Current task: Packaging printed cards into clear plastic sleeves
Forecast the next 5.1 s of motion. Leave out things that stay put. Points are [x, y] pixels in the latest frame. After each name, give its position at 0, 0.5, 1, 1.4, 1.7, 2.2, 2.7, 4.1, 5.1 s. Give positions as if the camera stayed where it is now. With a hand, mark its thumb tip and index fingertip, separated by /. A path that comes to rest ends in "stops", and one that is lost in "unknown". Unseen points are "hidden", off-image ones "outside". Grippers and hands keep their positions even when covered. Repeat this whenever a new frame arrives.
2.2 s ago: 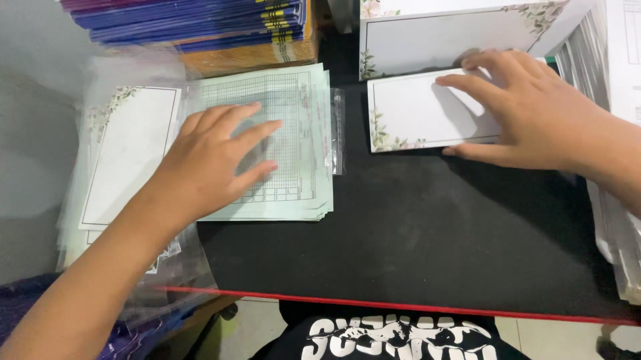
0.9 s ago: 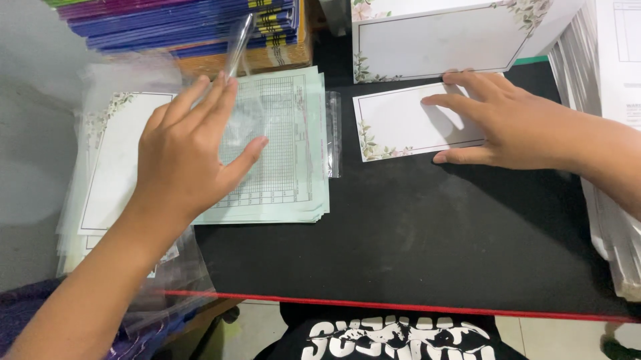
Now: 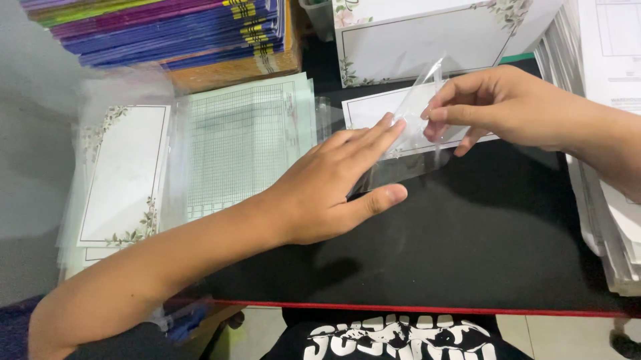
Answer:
white floral-bordered card: [425, 118] [425, 118] [425, 118] [425, 118] [425, 118] [425, 118] [425, 118] [425, 118] [435, 129]
clear plastic sleeve: [396, 135] [403, 132] [393, 124] [360, 114] [347, 236] [370, 240] [373, 198] [363, 181] [365, 164]
left hand: [398, 192]/[403, 122] [392, 221]/[399, 143] [345, 175]/[348, 136] [314, 163]/[317, 174] [328, 215]/[317, 242] [341, 241]/[314, 238] [334, 193]/[322, 199] [386, 239]/[399, 186] [355, 180]/[386, 169]
right hand: [432, 117]/[417, 120] [437, 112]/[419, 101] [448, 97]/[454, 128] [458, 114]/[441, 57] [444, 183]/[398, 83] [448, 216]/[386, 159] [426, 165]/[429, 182] [435, 140]/[427, 89] [437, 138]/[432, 75]

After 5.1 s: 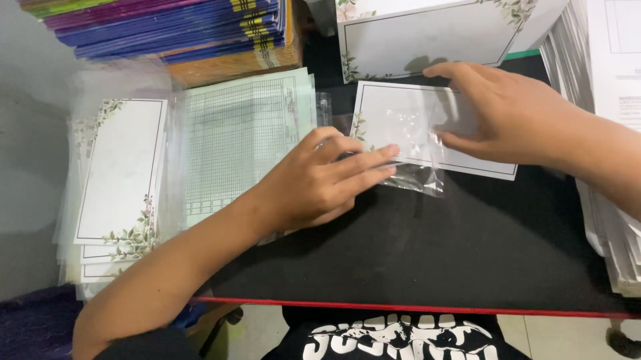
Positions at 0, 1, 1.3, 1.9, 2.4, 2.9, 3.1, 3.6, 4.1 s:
white floral-bordered card: [437, 130] [457, 98] [467, 115] [453, 132] [439, 125] [418, 130] [399, 122] [387, 99] [349, 125]
clear plastic sleeve: [366, 165] [323, 136] [309, 137] [314, 132] [318, 130] [315, 132] [311, 130] [302, 123] [311, 130]
left hand: [355, 181]/[387, 171] [337, 153]/[351, 120] [347, 165]/[342, 131] [352, 175]/[356, 136] [353, 168]/[356, 117] [343, 158]/[364, 124] [321, 131]/[345, 113] [307, 117]/[332, 100] [327, 131]/[345, 118]
right hand: [438, 139]/[434, 75] [464, 75]/[454, 40] [466, 85]/[450, 62] [437, 155]/[426, 89] [434, 168]/[414, 88] [421, 175]/[397, 103] [428, 164]/[415, 85] [459, 102]/[467, 77] [431, 144]/[405, 104]

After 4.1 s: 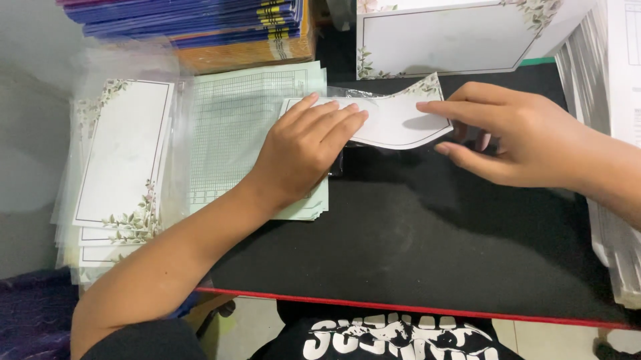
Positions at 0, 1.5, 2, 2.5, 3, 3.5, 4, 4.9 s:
white floral-bordered card: [366, 122] [348, 134] [365, 134] [337, 151] [331, 148] [329, 145] [360, 158] [359, 123]
clear plastic sleeve: [325, 125] [342, 134] [358, 137] [351, 151] [343, 147] [344, 145] [380, 154] [370, 114]
left hand: [341, 127]/[362, 115] [361, 143]/[382, 132] [387, 202]/[401, 135] [387, 224]/[412, 167] [389, 220]/[394, 146] [394, 228]/[408, 146] [393, 185]/[406, 113] [301, 143]/[313, 110]
right hand: [447, 147]/[423, 104] [443, 146]/[432, 122] [446, 130]/[437, 112] [444, 168]/[404, 130] [449, 170]/[410, 95] [448, 155]/[408, 106] [457, 127]/[456, 116] [445, 38]/[444, 32]

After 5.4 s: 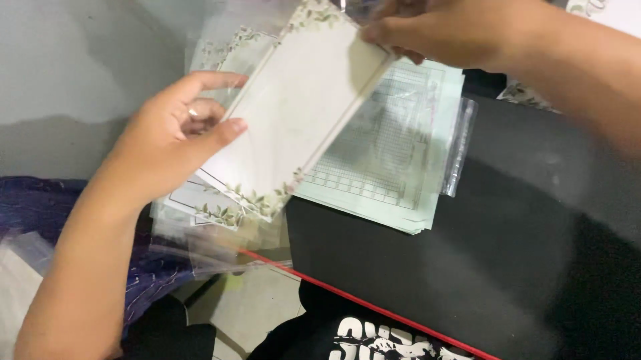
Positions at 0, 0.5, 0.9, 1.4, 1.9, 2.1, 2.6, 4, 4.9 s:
white floral-bordered card: [295, 110] [261, 115] [238, 119] stops
clear plastic sleeve: [302, 100] [266, 104] [241, 107] stops
white floral-bordered card: [581, 50] [581, 50] [581, 50] [581, 50] [581, 50] [581, 50] [581, 50] outside [482, 243]
left hand: [243, 130]/[248, 89] [211, 134]/[185, 84] [223, 134]/[206, 89] [254, 161]/[225, 102] [259, 163]/[228, 108] [265, 166]/[221, 82] [529, 162]/[603, 88] outside [561, 227]/[518, 239]

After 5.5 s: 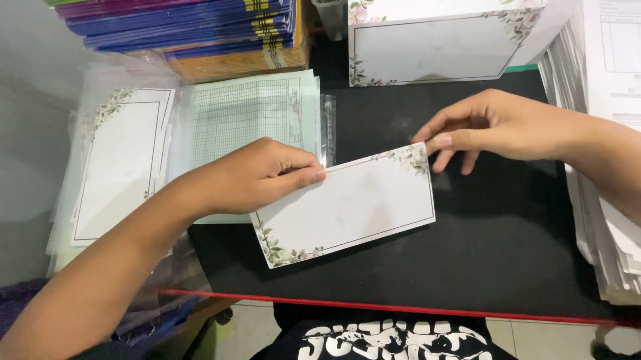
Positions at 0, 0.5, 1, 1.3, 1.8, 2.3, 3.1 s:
white floral-bordered card: [344, 205] [400, 196] [398, 187] [409, 184] [408, 200] [372, 165] [372, 154]
left hand: [322, 176]/[310, 200] [353, 172]/[359, 189] [316, 173]/[298, 198] [335, 159]/[314, 181] [332, 166]/[322, 184] [296, 109]/[269, 142] [285, 101]/[274, 129]
right hand: [437, 145]/[415, 151] [443, 149]/[464, 171] [448, 137]/[501, 134] [450, 143]/[481, 164] [442, 164]/[445, 192] [440, 135]/[419, 151] [447, 113]/[423, 118]

